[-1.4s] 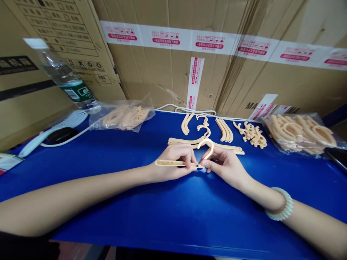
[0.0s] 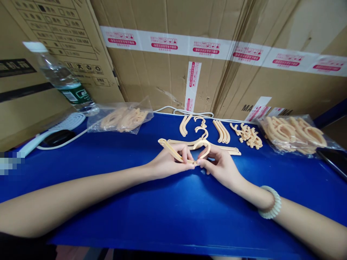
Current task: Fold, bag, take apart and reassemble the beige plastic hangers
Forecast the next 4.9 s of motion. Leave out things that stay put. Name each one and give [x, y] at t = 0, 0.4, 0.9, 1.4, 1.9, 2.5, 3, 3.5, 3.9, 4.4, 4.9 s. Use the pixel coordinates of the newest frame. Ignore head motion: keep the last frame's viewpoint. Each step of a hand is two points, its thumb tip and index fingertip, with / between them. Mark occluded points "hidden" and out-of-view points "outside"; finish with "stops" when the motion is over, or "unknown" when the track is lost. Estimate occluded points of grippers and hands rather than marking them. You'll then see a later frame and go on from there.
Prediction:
beige plastic hanger arm: [173, 152] [173, 151] [177, 142] [177, 140] [175, 139] [172, 139] [172, 143] [177, 147] [177, 147] [181, 143] [182, 143]
beige plastic hanger hook: [205, 145] [206, 147] [209, 145] [204, 140] [200, 139] [184, 137] [183, 145] [185, 150] [185, 150] [192, 149] [194, 149]
beige plastic hanger arm: [219, 131] [219, 131] [219, 131] [219, 131] [220, 129] [221, 127] [215, 129] [217, 144] [217, 144] [218, 151] [218, 153]
left hand: [195, 166]/[182, 164] [195, 166]/[182, 164] [196, 162]/[190, 148] [197, 160]/[190, 149] [194, 158]/[192, 149] [195, 158]/[193, 151] [197, 160]/[194, 156] [196, 168]/[192, 158] stops
right hand: [193, 160]/[200, 160] [194, 160]/[199, 164] [196, 158]/[199, 162] [205, 150]/[200, 152] [221, 140]/[217, 140] [232, 130]/[227, 128] [213, 147]/[214, 138] [202, 161]/[200, 157] [202, 163]/[201, 159] [200, 167]/[200, 163] [199, 167]/[199, 164]

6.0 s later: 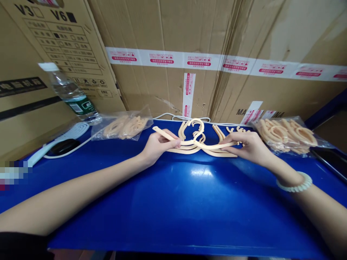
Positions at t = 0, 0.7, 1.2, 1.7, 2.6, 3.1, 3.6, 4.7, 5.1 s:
beige plastic hanger arm: [173, 139] [183, 157] stops
beige plastic hanger hook: [197, 124] [203, 140] stops
beige plastic hanger arm: [216, 147] [218, 159] stops
left hand: [182, 142]/[177, 140] [180, 158]/[174, 157] [178, 156]/[180, 153] [178, 158]/[179, 156] [177, 156]/[178, 155] [178, 155]/[177, 154] [178, 153]/[176, 153] [173, 138]/[166, 144] [171, 134]/[167, 138]
right hand: [222, 148]/[221, 146] [226, 162]/[230, 161] [225, 158]/[223, 151] [225, 158]/[223, 152] [226, 156]/[223, 150] [226, 156]/[223, 149] [232, 145]/[227, 143] [243, 152]/[238, 156] [243, 153]/[238, 156]

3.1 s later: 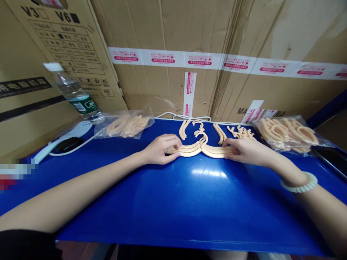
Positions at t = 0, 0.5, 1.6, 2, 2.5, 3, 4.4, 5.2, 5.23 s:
left hand: [179, 153]/[178, 152] [179, 151]/[177, 151] [174, 136]/[167, 142] [173, 133]/[168, 136] [170, 133]/[167, 134] [171, 134]/[167, 135] [176, 141]/[183, 133] [165, 137]/[179, 138] [165, 137]/[179, 138]
right hand: [227, 154]/[223, 148] [232, 143]/[228, 142] [243, 151]/[239, 155] [244, 151]/[238, 155] [244, 151]/[238, 154] [244, 151]/[237, 154] [241, 148]/[239, 153] [218, 133]/[214, 135] [216, 132]/[211, 133]

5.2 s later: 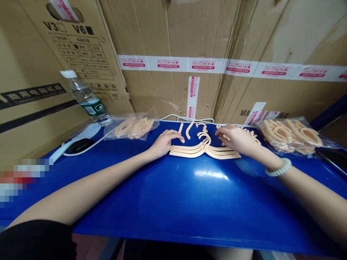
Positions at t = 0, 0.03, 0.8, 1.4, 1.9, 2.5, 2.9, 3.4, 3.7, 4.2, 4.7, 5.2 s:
beige plastic hanger arm: [180, 131] [180, 131] [178, 128] [178, 131] [185, 151] [181, 153] [181, 157] [182, 163] [182, 163] [181, 158] [183, 151] [182, 150]
beige plastic hanger hook: [203, 126] [203, 126] [203, 124] [203, 146] [210, 142] [216, 146] [210, 147] [212, 148] [213, 149] [213, 152] [202, 148] [192, 148]
left hand: [169, 139]/[183, 140] [169, 139]/[183, 140] [176, 138]/[180, 142] [177, 140]/[180, 143] [196, 155]/[196, 153] [202, 164]/[189, 166] [200, 166]/[189, 169] [201, 168]/[189, 172] [201, 168]/[190, 173] [201, 168]/[192, 164] [203, 168]/[193, 153] [203, 166]/[195, 164]
right hand: [220, 135]/[217, 136] [219, 134]/[214, 135] [209, 122]/[207, 123] [211, 151]/[209, 146] [209, 159]/[212, 154] [207, 161]/[206, 160] [205, 162]/[204, 162] [205, 164]/[206, 163] [204, 164]/[208, 164] [201, 165]/[205, 165] [204, 159]/[203, 157] [224, 143]/[219, 143]

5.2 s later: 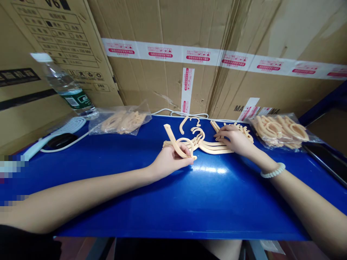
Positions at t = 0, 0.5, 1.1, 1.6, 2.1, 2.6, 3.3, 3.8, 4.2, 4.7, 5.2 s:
beige plastic hanger arm: [175, 144] [173, 143] [173, 144] [173, 145] [177, 147] [177, 149] [179, 148] [174, 144] [164, 127] [181, 155] [181, 154]
beige plastic hanger hook: [186, 142] [192, 140] [195, 142] [184, 146] [185, 150] [185, 152] [187, 150] [197, 137] [192, 113] [202, 136] [202, 135]
beige plastic hanger arm: [216, 129] [221, 121] [215, 126] [216, 142] [214, 146] [214, 145] [214, 148] [220, 144] [211, 140] [218, 156] [217, 155]
left hand: [196, 161]/[188, 158] [195, 160]/[190, 159] [194, 158]/[188, 154] [195, 160]/[189, 154] [195, 167]/[190, 158] [195, 167]/[190, 159] [196, 167]/[192, 159] [195, 157]/[188, 153] [173, 128]/[170, 127] [173, 153]/[170, 152] [174, 152]/[169, 152]
right hand: [218, 138]/[213, 138] [230, 119]/[227, 119] [214, 141]/[216, 130] [200, 158]/[200, 151] [199, 162]/[199, 156] [200, 162]/[200, 155] [198, 164]/[200, 158] [201, 157]/[207, 154] [222, 141]/[224, 139] [231, 153]/[234, 153] [231, 154]/[233, 155]

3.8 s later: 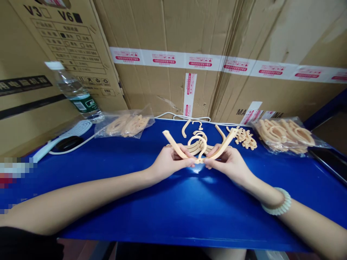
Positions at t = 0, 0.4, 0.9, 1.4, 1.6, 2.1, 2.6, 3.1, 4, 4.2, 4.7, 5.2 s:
beige plastic hanger arm: [176, 148] [166, 131] [183, 158] [183, 157] [183, 156] stops
beige plastic hanger hook: [199, 141] [194, 117] [204, 140] [204, 139] stops
beige plastic hanger arm: [222, 149] [214, 144] [220, 160] [219, 160] [219, 159] [218, 156] stops
left hand: [197, 162]/[190, 157] [175, 132]/[172, 131] [175, 157]/[172, 155] [176, 156]/[171, 156] [175, 154]/[171, 155] [173, 151]/[171, 150] [173, 152]/[171, 154] [173, 152]/[172, 155] [174, 142]/[167, 149] [174, 142]/[167, 148] [172, 138]/[172, 142] [178, 137]/[178, 139]
right hand: [203, 161]/[209, 159] [225, 146]/[227, 144] [234, 158]/[236, 157] [234, 159]/[235, 159] [233, 158]/[235, 158] [231, 155]/[234, 156] [231, 157]/[234, 156] [233, 154]/[234, 154] [235, 160]/[238, 159] [235, 160]/[238, 159] [236, 152]/[241, 157] [221, 136]/[221, 136]

